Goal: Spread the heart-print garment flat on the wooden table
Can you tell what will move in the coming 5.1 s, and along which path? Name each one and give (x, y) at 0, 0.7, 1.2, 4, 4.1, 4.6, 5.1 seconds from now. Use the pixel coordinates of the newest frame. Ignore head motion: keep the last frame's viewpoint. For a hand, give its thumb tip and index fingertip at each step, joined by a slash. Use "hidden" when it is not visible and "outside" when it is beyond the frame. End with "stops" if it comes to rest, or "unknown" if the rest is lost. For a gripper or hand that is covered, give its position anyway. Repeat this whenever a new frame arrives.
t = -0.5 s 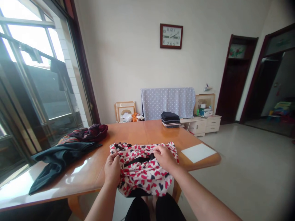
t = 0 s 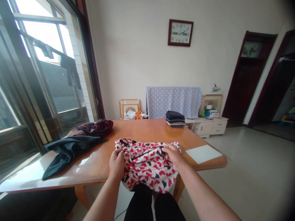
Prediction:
heart-print top with black trim: (147, 166) (149, 166) (149, 167) (154, 166) (152, 167) stops
right hand: (163, 149)/(164, 151) (177, 153)/(176, 149) (173, 152)/(173, 149) (147, 169)/(145, 168) (148, 166)/(147, 169) (157, 153)/(155, 155) (181, 145)/(180, 146)

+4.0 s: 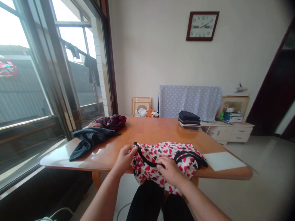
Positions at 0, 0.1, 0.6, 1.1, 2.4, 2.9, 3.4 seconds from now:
heart-print top with black trim: (165, 165) (164, 165) (160, 167) (161, 166) (168, 170) (164, 160) (168, 155)
right hand: (159, 167)/(156, 165) (159, 164)/(158, 166) (169, 152)/(167, 153) (197, 147)/(195, 149) (168, 152)/(165, 147) (180, 131)/(179, 131) (203, 123)/(199, 125)

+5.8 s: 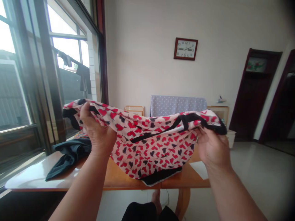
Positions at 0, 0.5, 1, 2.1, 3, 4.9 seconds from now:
heart-print top with black trim: (150, 144) (148, 159) (146, 144) (144, 141) (143, 138) (143, 144)
left hand: (113, 117)/(90, 103) (124, 131)/(116, 117) (132, 125)/(127, 118) (120, 156)/(124, 155) (114, 143)/(111, 142) (110, 154)/(109, 154)
right hand: (205, 125)/(206, 117) (181, 131)/(181, 126) (161, 119)/(162, 116) (170, 155)/(168, 154) (169, 153)/(168, 155) (180, 157)/(178, 155)

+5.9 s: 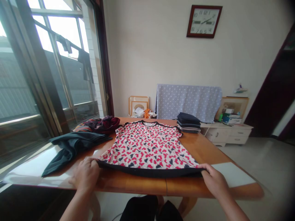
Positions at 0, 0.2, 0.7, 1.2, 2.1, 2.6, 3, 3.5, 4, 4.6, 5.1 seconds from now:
heart-print top with black trim: (149, 149) (149, 150) (149, 152) (148, 151) (148, 154) (149, 148) (148, 145) (146, 142) (141, 141) stops
left hand: (93, 161)/(97, 161) (91, 163)/(94, 161) (103, 162)/(103, 165) (91, 161)/(91, 162) (128, 151)/(126, 151) (141, 145)/(139, 148) (140, 142)/(138, 145) (138, 143)/(137, 145) stops
right hand: (204, 172)/(199, 168) (203, 173)/(200, 168) (203, 177)/(200, 168) (204, 176)/(199, 169) (188, 161)/(187, 162) (180, 152)/(180, 153) (177, 141)/(177, 143) (161, 132)/(161, 133) (152, 129)/(151, 127) (150, 129)/(150, 129) (149, 129)/(149, 129)

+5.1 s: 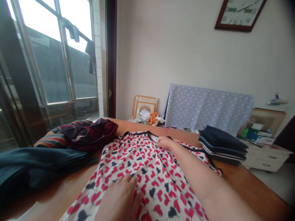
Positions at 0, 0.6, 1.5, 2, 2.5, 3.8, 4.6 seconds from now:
heart-print top with black trim: (143, 173) (141, 172) (141, 172) (141, 173) (144, 172) (159, 196) (166, 202)
left hand: (140, 192)/(139, 186) (141, 192)/(139, 187) (141, 192)/(139, 187) (139, 193)/(136, 191) (139, 191)/(136, 193) (145, 188)/(137, 181) (146, 188)/(138, 177)
right hand: (159, 147)/(159, 146) (152, 147)/(155, 144) (149, 140)/(151, 141) (152, 136)/(152, 134) (166, 137)/(166, 135) (225, 193)/(221, 189) (240, 209)/(233, 203)

